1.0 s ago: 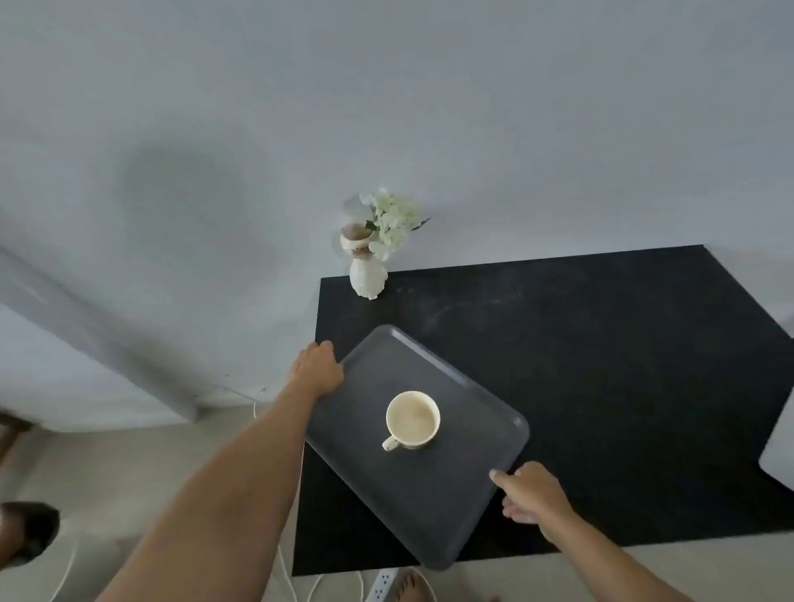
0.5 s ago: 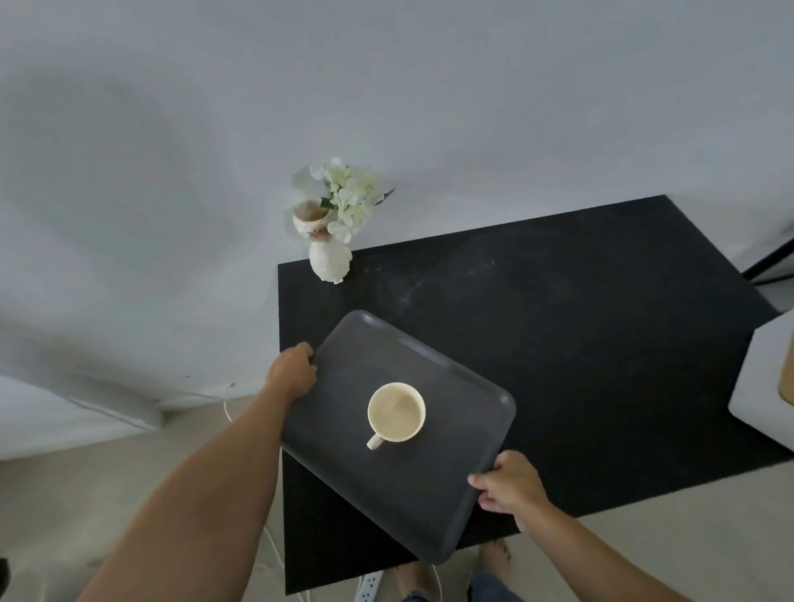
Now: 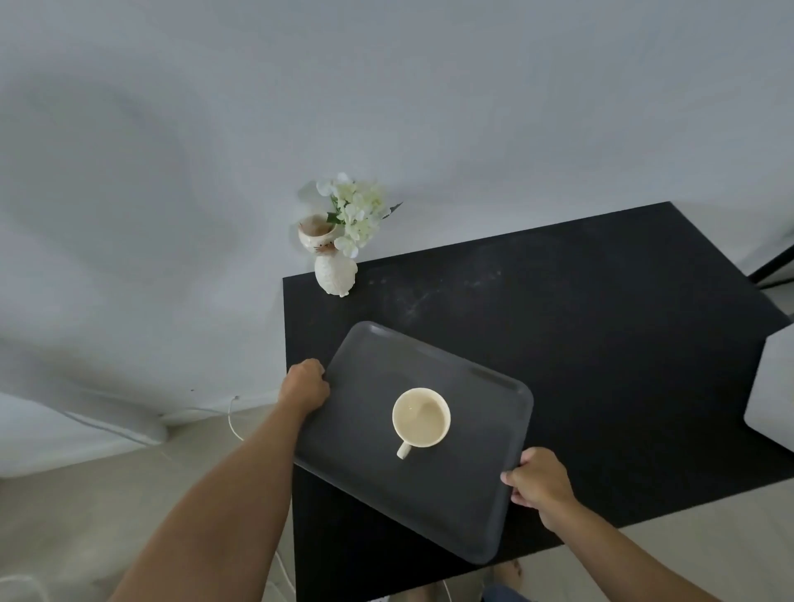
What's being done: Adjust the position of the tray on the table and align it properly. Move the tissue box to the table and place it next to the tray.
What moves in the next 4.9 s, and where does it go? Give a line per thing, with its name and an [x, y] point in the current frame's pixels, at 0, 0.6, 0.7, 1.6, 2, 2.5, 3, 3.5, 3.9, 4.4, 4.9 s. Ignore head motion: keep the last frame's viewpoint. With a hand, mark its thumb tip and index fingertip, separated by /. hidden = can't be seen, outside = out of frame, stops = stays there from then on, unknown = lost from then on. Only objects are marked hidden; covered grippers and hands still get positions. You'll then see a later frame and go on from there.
dark gray tray: [413, 438] [445, 397] [453, 388] [466, 314] [461, 301] [459, 297] stops
cream cup: [421, 418] [454, 378] [461, 369] [471, 297] [465, 284] stops
left hand: [321, 384]/[321, 382] [346, 383]/[346, 387] [354, 379]/[354, 383] [380, 330]/[380, 330] [375, 318]/[376, 316] [373, 313]/[374, 312] [377, 309]/[376, 312] [404, 313]/[384, 315] [466, 331]/[438, 331] [636, 386]/[585, 376] outside/[743, 401]
right hand: [506, 478]/[509, 470] [542, 399]/[544, 388] [546, 386]/[548, 374] [540, 295]/[541, 294] [534, 285]/[534, 283] [533, 281]/[533, 277] [532, 282]/[535, 278] [547, 280]/[557, 270] [623, 298]/[632, 285] outside outside

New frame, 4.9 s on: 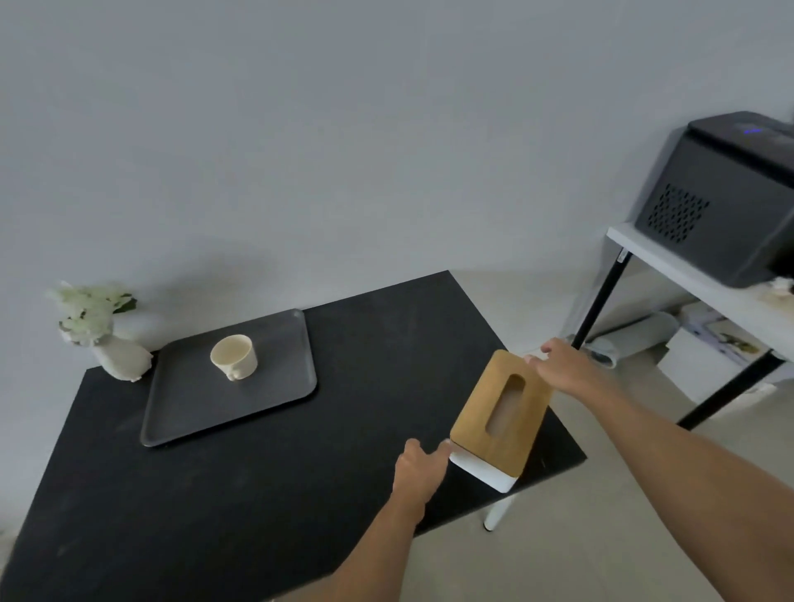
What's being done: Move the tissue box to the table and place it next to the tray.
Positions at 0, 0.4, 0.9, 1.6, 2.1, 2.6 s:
white tissue box with wooden lid: [501, 417] [502, 416] [458, 396] [378, 332] [353, 302] [348, 297]
left hand: [444, 438]/[411, 437] [490, 426]/[458, 437] [426, 415]/[410, 411] [337, 342]/[345, 327] [310, 309]/[321, 296] [306, 301]/[315, 294]
right hand: [526, 356]/[541, 348] [523, 365]/[530, 357] [490, 357]/[492, 350] [411, 311]/[416, 304] [383, 285]/[384, 283] [376, 279]/[376, 279]

